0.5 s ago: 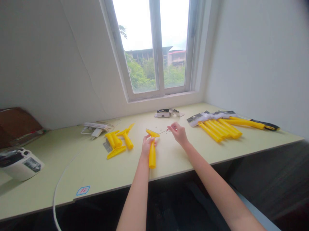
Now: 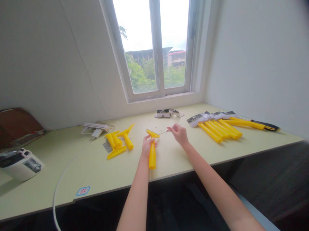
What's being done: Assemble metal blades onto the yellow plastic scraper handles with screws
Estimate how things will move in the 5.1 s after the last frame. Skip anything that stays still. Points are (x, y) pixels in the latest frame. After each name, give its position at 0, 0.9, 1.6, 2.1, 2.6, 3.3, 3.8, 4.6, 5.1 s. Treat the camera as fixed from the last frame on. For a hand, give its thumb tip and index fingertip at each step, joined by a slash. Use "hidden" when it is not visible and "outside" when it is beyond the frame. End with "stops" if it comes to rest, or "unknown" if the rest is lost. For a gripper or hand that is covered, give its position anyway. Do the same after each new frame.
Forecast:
yellow scraper with fitted blade: (153, 152) (153, 152) (153, 152) (148, 148) (147, 146) (141, 141) (146, 142) (166, 151) (168, 150)
small screwdriver: (168, 131) (167, 130) (167, 131) (163, 137) stops
black and white cardboard sleeve: (175, 114) (175, 114) (175, 114) (175, 114) (174, 112) (170, 108) (153, 148) (162, 134) (159, 134)
left hand: (155, 138)/(150, 136) (154, 138)/(150, 136) (155, 138)/(150, 136) (147, 137)/(144, 137) (149, 136)/(145, 134) (139, 136)/(140, 133) (142, 133)/(145, 132) (155, 139)/(158, 137) (146, 133)/(153, 132)
right hand: (168, 127)/(173, 131) (167, 128)/(169, 130) (168, 128)/(170, 130) (165, 136)/(167, 137) (173, 117)/(174, 119) (176, 112)/(177, 107) (161, 144)/(163, 135) (164, 134)/(165, 133) (167, 132)/(168, 132)

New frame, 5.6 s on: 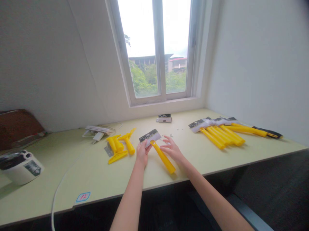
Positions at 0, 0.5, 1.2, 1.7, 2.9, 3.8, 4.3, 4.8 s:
yellow scraper with fitted blade: (162, 156) (173, 165) (213, 134) (218, 140) (210, 137) stops
black and white cardboard sleeve: (150, 137) (156, 142) (197, 125) (196, 124) (200, 125) stops
yellow T-shaped scraper handle: (129, 144) (129, 144) (129, 144) (129, 144) (130, 139) (132, 134) (140, 140) (150, 156)
flat metal blade: hidden hidden hidden hidden hidden hidden (153, 133) (161, 126)
left hand: (147, 140)/(146, 139) (153, 142)/(154, 141) (152, 141)/(154, 141) (152, 142)/(154, 141) (138, 144)/(136, 140) (134, 141)/(135, 139) (148, 143)/(143, 135) (148, 139)/(153, 142)
right hand: (161, 147)/(163, 136) (162, 154)/(158, 140) (202, 131)/(199, 123) (202, 131)/(198, 124) (147, 151)/(145, 152) (146, 145)/(144, 144) (157, 137)/(155, 138) (165, 129)/(161, 129)

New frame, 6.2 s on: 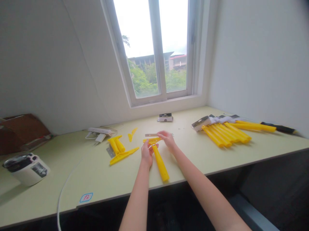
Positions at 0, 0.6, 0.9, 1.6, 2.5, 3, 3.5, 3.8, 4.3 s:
yellow T-shaped scraper handle: (159, 161) (160, 161) (160, 161) (160, 161) (154, 164) stops
flat metal blade: (152, 135) (168, 132) (166, 131) (168, 134) (157, 135) (153, 139) (152, 141) (148, 140) (149, 140)
left hand: (149, 140)/(151, 140) (152, 141)/(153, 141) (153, 141)/(153, 141) (153, 141)/(153, 141) (156, 140)/(157, 140) (156, 141)/(157, 141) (150, 141)/(154, 146) (146, 141)/(150, 144) (147, 140)/(151, 144)
right hand: (158, 134)/(158, 134) (173, 127)/(172, 128) (171, 129)/(169, 127) (172, 129)/(166, 126) (160, 134)/(158, 133) (156, 139)/(155, 139) (155, 140)/(155, 142) (157, 140)/(159, 143) (157, 141)/(160, 142)

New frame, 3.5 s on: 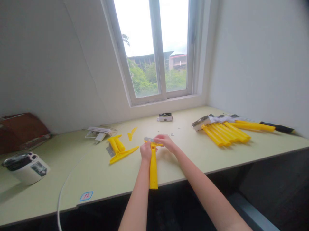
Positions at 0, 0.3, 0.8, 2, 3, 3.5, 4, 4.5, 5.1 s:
yellow T-shaped scraper handle: (154, 166) (153, 164) (153, 165) (153, 165) (151, 163) (141, 164) (150, 164) stops
flat metal blade: (152, 140) (148, 140) (149, 139) (149, 140) (145, 140) (136, 141) (145, 140) stops
yellow plastic clamp plate: (132, 150) (132, 150) (132, 150) (132, 150) (132, 150) (144, 151) (152, 146) (151, 141) (149, 134)
left hand: (150, 140)/(154, 145) (146, 140)/(150, 144) (147, 140)/(150, 143) (147, 141)/(150, 144) (141, 142)/(144, 144) (134, 144)/(136, 144) (142, 141)/(144, 142) stops
right hand: (155, 139)/(155, 141) (157, 139)/(159, 142) (157, 140)/(160, 141) (158, 136)/(157, 138) (159, 139)/(156, 139) (145, 149)/(146, 151) (150, 146)/(151, 146) (153, 146)/(151, 143) (152, 137)/(153, 138)

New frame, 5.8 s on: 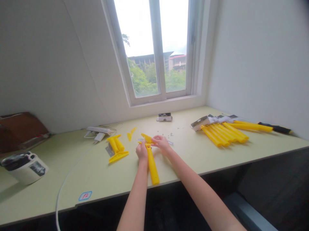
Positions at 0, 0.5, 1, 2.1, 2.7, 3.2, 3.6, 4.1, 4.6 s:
yellow plastic clamp plate: (147, 138) (147, 139) (147, 140) (145, 143) (146, 145) (146, 144) (147, 143) (148, 142) (150, 140)
left hand: (144, 140)/(147, 142) (139, 142)/(142, 142) (139, 142)/(142, 144) (137, 144)/(140, 143) (137, 144)/(140, 143) (138, 142)/(141, 142) (143, 141)/(143, 144) (144, 140)/(144, 142) (152, 140)/(152, 141)

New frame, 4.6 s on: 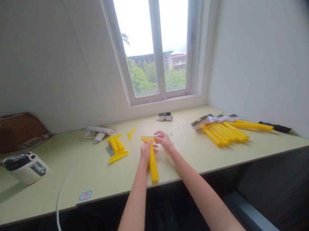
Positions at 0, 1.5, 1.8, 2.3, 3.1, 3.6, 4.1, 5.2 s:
yellow plastic clamp plate: (150, 139) (152, 140) (151, 140) (152, 140) (153, 138) (151, 138) (154, 136) (157, 145)
left hand: (152, 139)/(152, 141) (153, 141)/(152, 142) (152, 141)/(152, 141) (150, 139)/(153, 141) (149, 139)/(153, 144) (150, 139)/(151, 142) (144, 140)/(144, 142) (149, 141)/(149, 140)
right hand: (155, 138)/(155, 135) (156, 138)/(156, 140) (154, 137)/(154, 141) (154, 139)/(153, 138) (152, 140)/(155, 143) (153, 139)/(152, 142) (155, 137)/(154, 137) (153, 137)/(153, 139)

